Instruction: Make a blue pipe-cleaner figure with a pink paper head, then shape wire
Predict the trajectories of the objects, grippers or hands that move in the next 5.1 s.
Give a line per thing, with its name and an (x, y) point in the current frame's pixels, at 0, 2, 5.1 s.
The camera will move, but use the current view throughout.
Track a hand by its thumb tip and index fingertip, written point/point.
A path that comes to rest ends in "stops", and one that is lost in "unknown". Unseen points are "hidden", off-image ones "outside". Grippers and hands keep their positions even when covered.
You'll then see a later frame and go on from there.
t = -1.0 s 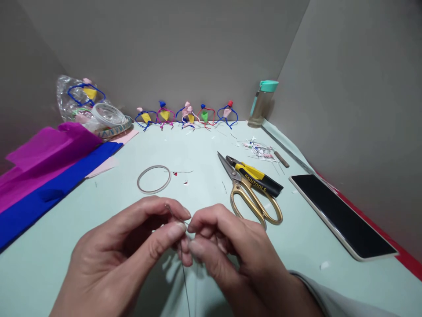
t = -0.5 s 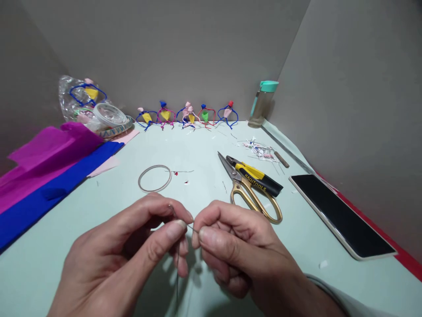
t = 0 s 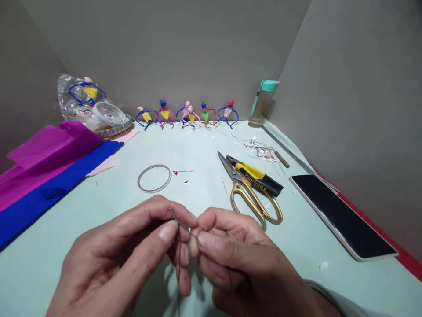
long thin metal wire: (183, 229) (182, 231) (191, 239)
right hand: (193, 234)/(201, 254) (193, 230)/(191, 249) (209, 247)/(197, 257)

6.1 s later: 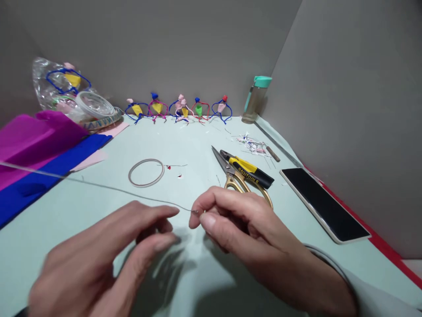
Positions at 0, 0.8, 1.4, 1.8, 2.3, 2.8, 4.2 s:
long thin metal wire: (196, 212) (174, 229) (186, 226) (189, 230) (188, 229) (190, 234) (150, 193)
left hand: (164, 234)/(169, 225) (167, 208)/(156, 253) (187, 217)/(185, 253) (195, 235)/(185, 274) (193, 228)/(185, 257) (204, 238)/(192, 262) (158, 188)/(155, 198)
right hand: (203, 220)/(192, 234) (179, 242)/(182, 263) (196, 232)/(194, 251) (198, 245)/(203, 264) (188, 223)/(198, 243) (184, 203)/(189, 217) (256, 165)/(251, 168)

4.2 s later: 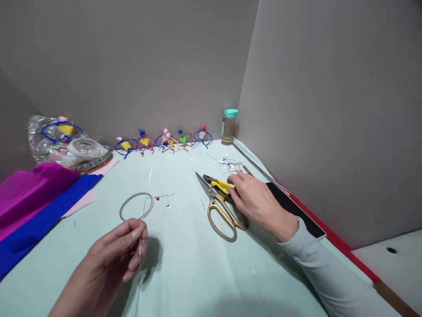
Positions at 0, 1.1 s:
long thin metal wire: (141, 231) (151, 162)
left hand: (148, 226)/(146, 234) (158, 156)/(164, 173)
right hand: (231, 188)/(228, 191) (232, 190)/(225, 177)

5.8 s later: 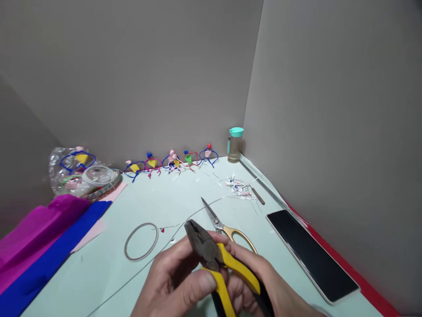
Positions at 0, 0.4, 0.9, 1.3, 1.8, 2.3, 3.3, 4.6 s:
long thin metal wire: (173, 239) (173, 239) (173, 240) (163, 261) (168, 248) (169, 243) (174, 231) (174, 231)
yellow and black pliers: (222, 267) (216, 254) (219, 263) (209, 275) (209, 270) (206, 271) (206, 267) (212, 269)
right hand: outside/(203, 258) (229, 305)/(215, 233) (255, 288)/(225, 235) (253, 297)/(216, 243) (248, 280)/(217, 242) (237, 281)/(215, 242) (241, 285)/(216, 246) (244, 277)/(223, 240)

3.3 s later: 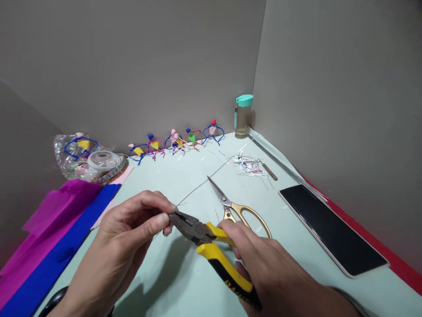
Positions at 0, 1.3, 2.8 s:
left hand: (180, 210)/(174, 213) (166, 216)/(165, 208) unknown
right hand: (251, 261)/(223, 225) (255, 254)/(230, 219) (250, 245)/(229, 217)

